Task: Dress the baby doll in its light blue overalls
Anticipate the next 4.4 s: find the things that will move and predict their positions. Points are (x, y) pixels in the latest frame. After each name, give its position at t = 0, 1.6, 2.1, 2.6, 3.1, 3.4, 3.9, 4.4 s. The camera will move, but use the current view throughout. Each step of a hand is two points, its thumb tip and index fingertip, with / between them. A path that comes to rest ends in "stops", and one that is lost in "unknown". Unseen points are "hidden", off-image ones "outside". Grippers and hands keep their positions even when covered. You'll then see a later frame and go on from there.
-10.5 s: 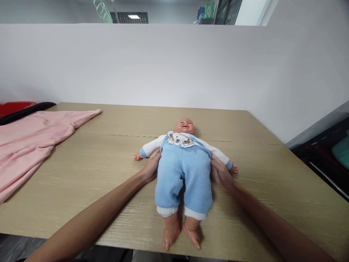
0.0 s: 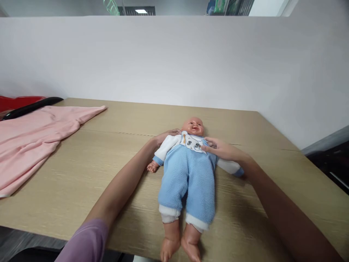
right hand: (202, 145)/(198, 143) (220, 147)/(217, 151) unknown

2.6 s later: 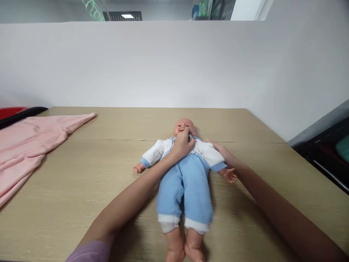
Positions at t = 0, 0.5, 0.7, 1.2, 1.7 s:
left hand: (192, 139)/(194, 136) (197, 139)/(196, 136) (200, 141)/(200, 138) (209, 149)/(204, 149) (211, 158)/(213, 144)
right hand: (207, 147)/(208, 149) (227, 155)/(226, 149) (211, 164)/(208, 159) (211, 159)/(211, 154) (223, 160)/(226, 146)

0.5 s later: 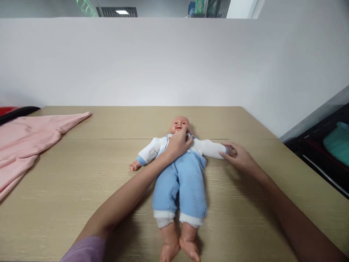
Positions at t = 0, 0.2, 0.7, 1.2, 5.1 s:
baby doll in white top: (181, 159) (181, 160) (181, 160) (182, 161) (166, 147)
light blue overalls: (181, 178) (181, 179) (182, 177) (183, 177) (160, 163)
left hand: (193, 137)/(192, 134) (195, 138)/(196, 136) (204, 146)/(199, 146) (207, 155)/(208, 141) (163, 116)/(168, 117)
right hand: (221, 152)/(221, 146) (206, 160)/(203, 156) (206, 155)/(206, 151) (218, 157)/(220, 143) (195, 162)/(195, 161)

